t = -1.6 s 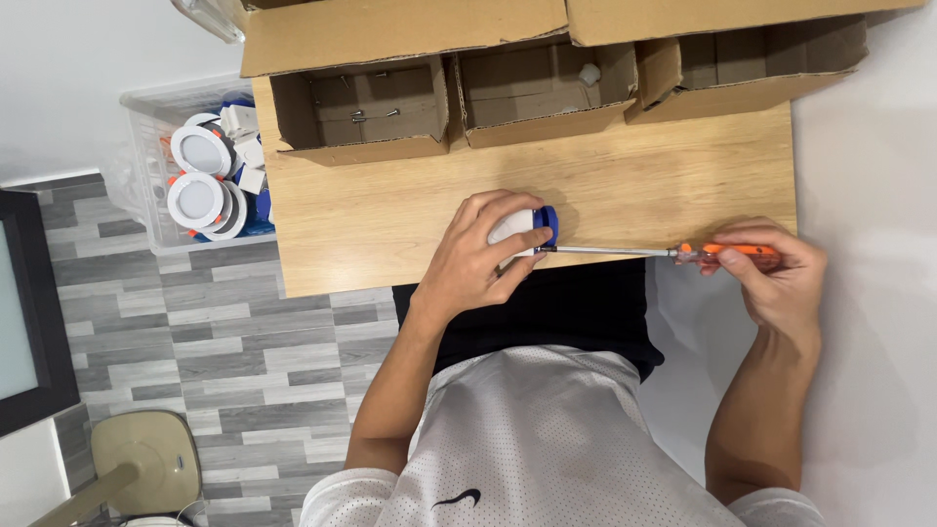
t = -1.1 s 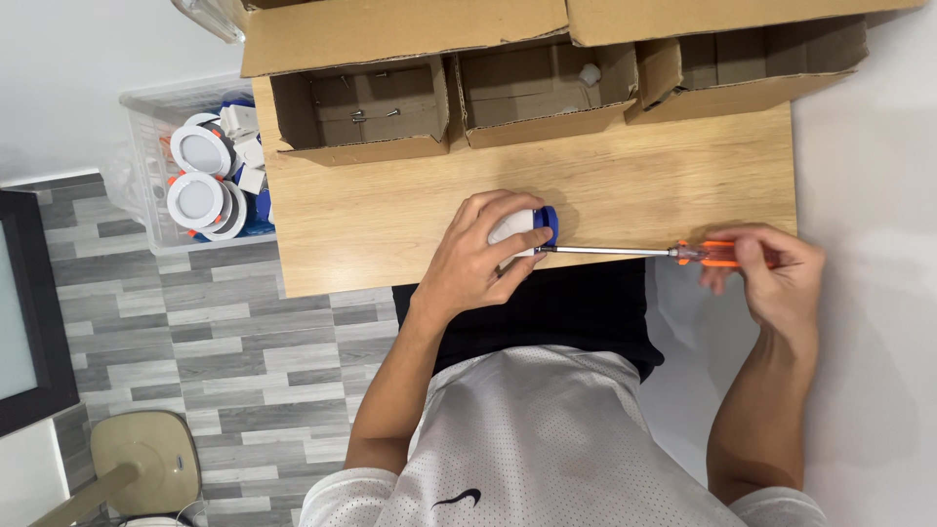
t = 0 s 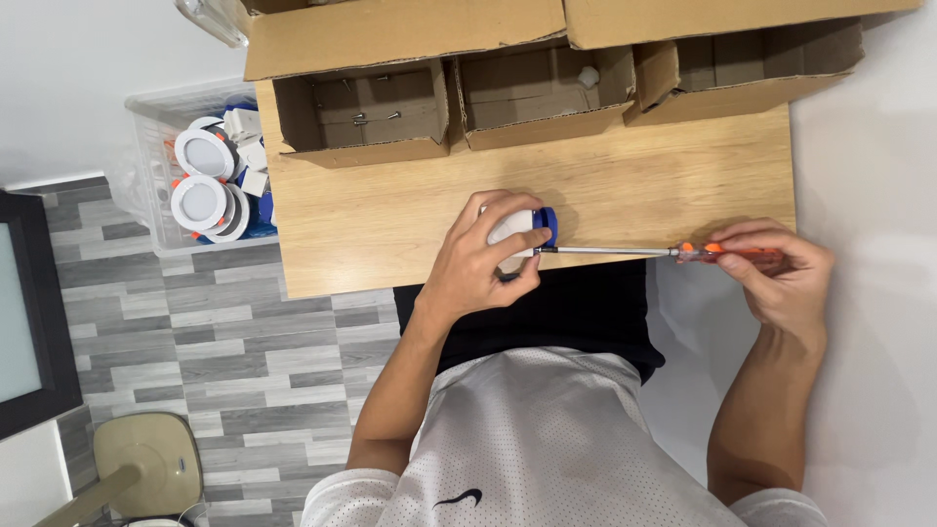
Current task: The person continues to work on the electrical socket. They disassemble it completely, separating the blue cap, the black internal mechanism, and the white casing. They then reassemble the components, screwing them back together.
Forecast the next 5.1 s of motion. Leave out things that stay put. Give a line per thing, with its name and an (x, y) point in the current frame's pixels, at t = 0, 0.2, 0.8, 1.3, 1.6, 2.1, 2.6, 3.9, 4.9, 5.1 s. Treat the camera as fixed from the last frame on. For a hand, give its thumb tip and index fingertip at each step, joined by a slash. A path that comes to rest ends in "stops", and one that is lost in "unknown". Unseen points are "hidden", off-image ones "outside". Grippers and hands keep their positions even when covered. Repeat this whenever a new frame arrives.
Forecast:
orange-handled screwdriver: (679, 252) (677, 252) (681, 254) (682, 257) (688, 258) (704, 263) (706, 254) (694, 249) (679, 255) (678, 257)
small metal screw: (539, 250) (539, 250) (539, 250) (539, 251) (541, 251) (549, 251) (402, 129) hidden hidden hidden
left hand: (536, 251)/(548, 236) (534, 251)/(546, 237) (535, 248)/(545, 238) (533, 248)/(545, 238) (542, 247)/(546, 239) (551, 251)/(545, 248) (405, 134)/(386, 150) (551, 262)/(542, 241) (542, 258)/(544, 237) (542, 256)/(546, 236)
right hand: (720, 257)/(730, 248) (718, 270)/(720, 236) (718, 266)/(733, 253) (729, 258)/(723, 247) (735, 269)/(741, 252) (747, 280)/(765, 268) (748, 272)/(769, 259) (772, 252)/(774, 244) (747, 244)/(733, 247) (734, 258)/(734, 248)

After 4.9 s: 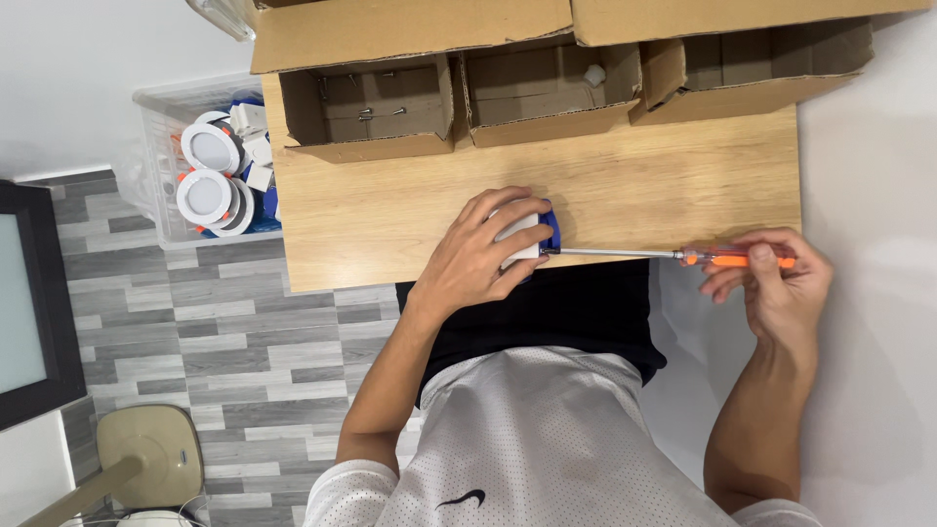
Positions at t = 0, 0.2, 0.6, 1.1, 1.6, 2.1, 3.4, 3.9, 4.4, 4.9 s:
right hand: (753, 244)/(738, 247) (740, 257)/(739, 248) (726, 277)/(739, 255) (725, 266)/(730, 251) (733, 236)/(715, 245) (723, 263)/(720, 237) (725, 265)/(733, 254) (724, 248)/(720, 256) (726, 254)/(716, 239) (717, 267)/(738, 254)

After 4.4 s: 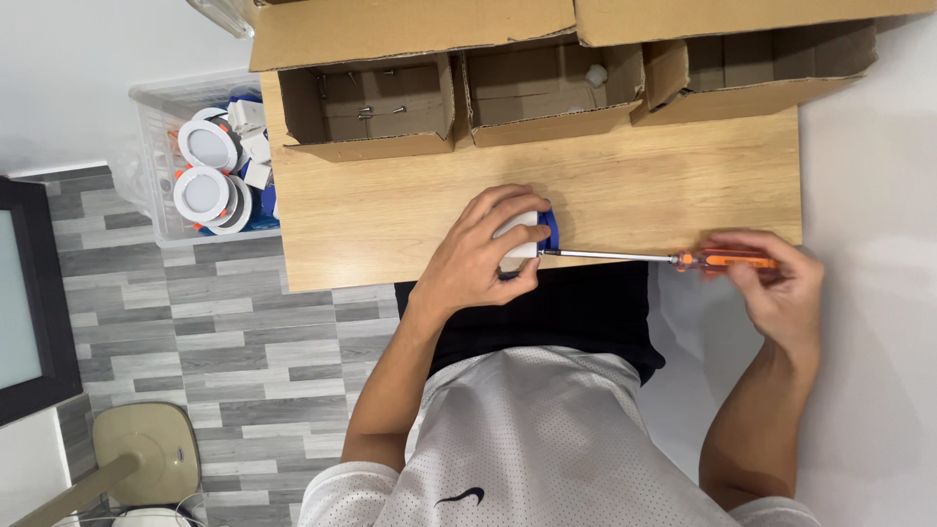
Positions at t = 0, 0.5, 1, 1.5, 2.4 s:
orange-handled screwdriver: (679, 259) (681, 256) (681, 257) (688, 259) (712, 254)
left hand: (537, 253)/(545, 235) (540, 251)/(545, 235) (538, 252)/(545, 237) (542, 250)/(545, 238) (522, 216)/(515, 211)
right hand: (726, 256)/(716, 241) (716, 269)/(738, 256) (722, 260)/(728, 249) (721, 279)/(739, 273) (750, 276)/(776, 275)

